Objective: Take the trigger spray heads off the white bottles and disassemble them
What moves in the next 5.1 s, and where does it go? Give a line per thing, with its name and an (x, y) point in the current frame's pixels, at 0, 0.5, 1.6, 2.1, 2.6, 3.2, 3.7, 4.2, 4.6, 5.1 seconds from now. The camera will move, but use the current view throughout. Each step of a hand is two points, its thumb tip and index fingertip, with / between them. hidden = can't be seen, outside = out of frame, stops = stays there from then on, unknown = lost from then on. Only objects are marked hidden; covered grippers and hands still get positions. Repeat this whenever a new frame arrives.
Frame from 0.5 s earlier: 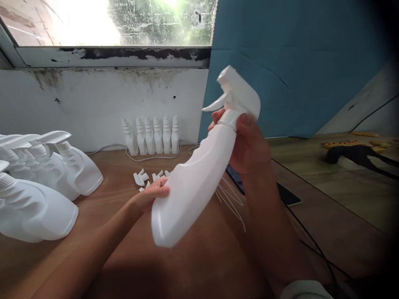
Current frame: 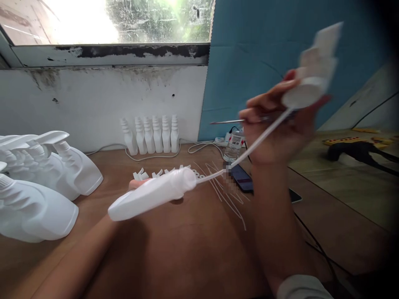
white trigger spray head: (315, 68) (225, 147) (211, 160) (209, 161) (207, 163) (193, 180) (182, 205) (179, 205) (174, 202) (170, 209)
thin metal pick tool: (240, 120) (221, 176) (213, 193) (213, 194) (210, 192) (212, 212) (211, 217) (216, 208) (227, 185) (246, 157)
translucent dip tube: (249, 150) (249, 195) (228, 204) (228, 206) (220, 211) (227, 231) (235, 240) (234, 229) (237, 199) (212, 187)
right hand: (318, 90)/(307, 73) (234, 148)/(232, 154) (217, 164)/(220, 173) (216, 166)/(221, 176) (212, 168)/(219, 175) (202, 179)/(210, 188) (191, 193)/(200, 205) (198, 181)/(194, 192) (224, 161)/(222, 162) (243, 155)/(237, 154)

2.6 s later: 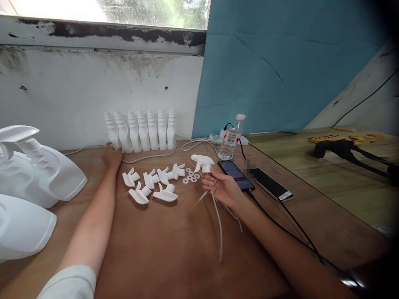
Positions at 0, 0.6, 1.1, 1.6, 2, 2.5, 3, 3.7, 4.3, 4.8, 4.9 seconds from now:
white trigger spray head: (203, 163) (188, 181) (176, 211) (173, 210) (167, 208) (163, 215) (162, 215) (159, 215) (161, 214) (159, 217) (160, 217)
thin metal pick tool: (206, 194) (209, 216) (208, 224) (212, 212) (224, 186) (244, 156) (217, 181) (198, 197) (195, 225) (196, 216) (196, 221)
translucent dip tube: (219, 218) (226, 240) (236, 252) (234, 238) (236, 203) (209, 189) (209, 189) hidden hidden hidden hidden
left hand: (121, 148)/(112, 144) (131, 171)/(129, 169) (164, 212)/(176, 204) (170, 211)/(171, 206) (160, 201)/(170, 211) (160, 200)/(167, 208) (161, 200)/(167, 208) (158, 197)/(161, 215) (161, 198)/(163, 209) (160, 198)/(159, 213) (161, 199)/(159, 214)
right hand: (209, 169)/(216, 176) (198, 181)/(206, 189) (186, 198)/(196, 209) (194, 182)/(189, 195) (221, 160)/(218, 161) (242, 155)/(235, 153) (219, 165)/(210, 173) (201, 189)/(197, 199) (191, 225)/(179, 230) (193, 216)/(184, 228) (193, 216)/(187, 230)

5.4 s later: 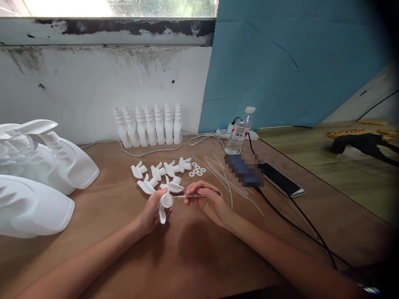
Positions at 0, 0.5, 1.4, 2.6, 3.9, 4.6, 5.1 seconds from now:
white plastic bottle: (36, 208) (36, 208) (36, 208) (36, 208) hidden (186, 121) (173, 157)
white trigger spray head: (165, 204) (168, 207) (180, 215) (168, 208) (163, 210) stops
white trigger spray head: hidden hidden hidden hidden hidden (248, 89) (250, 102)
thin metal pick tool: (195, 195) (194, 198) (220, 175) (224, 173) (220, 172) (251, 109) (271, 108)
small white ring gasket: hidden (173, 203) (191, 174) stops
left hand: (167, 187)/(166, 202) (170, 190)/(170, 200) (179, 225)/(185, 206) (169, 221)/(173, 201) unknown
right hand: (198, 191)/(194, 194) (194, 192)/(190, 195) (214, 166)/(210, 171) (216, 168)/(222, 179) (211, 163)/(206, 177) (220, 99)/(232, 100) (228, 109)/(218, 110)

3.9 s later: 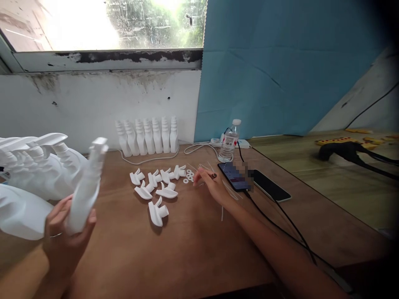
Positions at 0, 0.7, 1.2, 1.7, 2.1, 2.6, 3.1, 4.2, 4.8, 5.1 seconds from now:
white plastic bottle: hidden (174, 134) (163, 164) (138, 161) (168, 142) (179, 140) stops
white trigger spray head: hidden (219, 110) (218, 122) (296, 96) (302, 87) (277, 86) (168, 165) (162, 208) stops
thin metal pick tool: (206, 177) (223, 125) (237, 125) (252, 124) (244, 126) (246, 130) (194, 193) (200, 180) (191, 210) (190, 215)
translucent dip tube: hidden hidden hidden (221, 125) (250, 144) (222, 152) (203, 209) hidden hidden hidden
right hand: (199, 169)/(195, 182) (198, 118)/(210, 118) (201, 126)/(198, 126) (293, 88)/(288, 87) (299, 85)/(297, 94) (269, 93)/(252, 98) (174, 168)/(183, 178) (204, 165)/(194, 180) (185, 203)/(178, 211) (182, 209)/(176, 216)

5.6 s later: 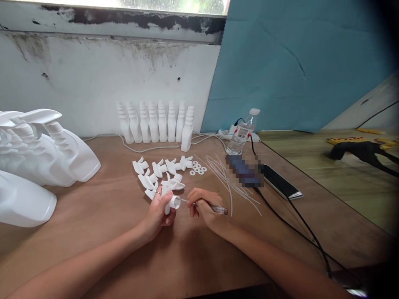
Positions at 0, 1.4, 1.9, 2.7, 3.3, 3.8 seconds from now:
white trigger spray head: (171, 201) (173, 205) (161, 192) (160, 190) (156, 185) (156, 185)
thin metal pick tool: (204, 205) (197, 194) (212, 191) (214, 183) (204, 190) (212, 186)
small white ring gasket: (176, 202) hidden (211, 234) (199, 183) hidden hidden
left hand: (173, 191)/(172, 193) (174, 191)/(175, 201) (165, 192)/(163, 188) (166, 188)/(167, 175) unknown
right hand: (195, 199)/(191, 211) (194, 188)/(194, 192) (212, 184)/(214, 190) (209, 179)/(205, 185) (201, 187)/(197, 192) (206, 178)/(198, 186)

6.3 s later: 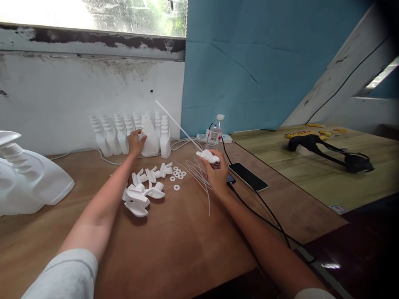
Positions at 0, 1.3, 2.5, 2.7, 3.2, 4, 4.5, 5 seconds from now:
white trigger spray head: (209, 157) (167, 236) (162, 218) (157, 217) (158, 219) (158, 219) (158, 220) (155, 216)
thin metal pick tool: (213, 165) (179, 209) (201, 168) (197, 176) (183, 197) (183, 201) (182, 197) (176, 195)
translucent dip tube: (178, 125) (153, 190) (198, 179) hidden hidden hidden hidden hidden
left hand: (145, 137)/(143, 131) (176, 227)/(179, 222) (167, 221)/(173, 198) (168, 218)/(170, 207) (170, 219)/(158, 218) (165, 223)/(156, 220) (166, 225)/(158, 220) (165, 221)/(159, 215)
right hand: (203, 160)/(206, 153) (164, 213)/(165, 206) (194, 166)/(197, 172) (205, 155)/(190, 167) (173, 191)/(173, 206) (173, 188)/(173, 205) (174, 187)/(172, 203) (171, 184)/(171, 196)

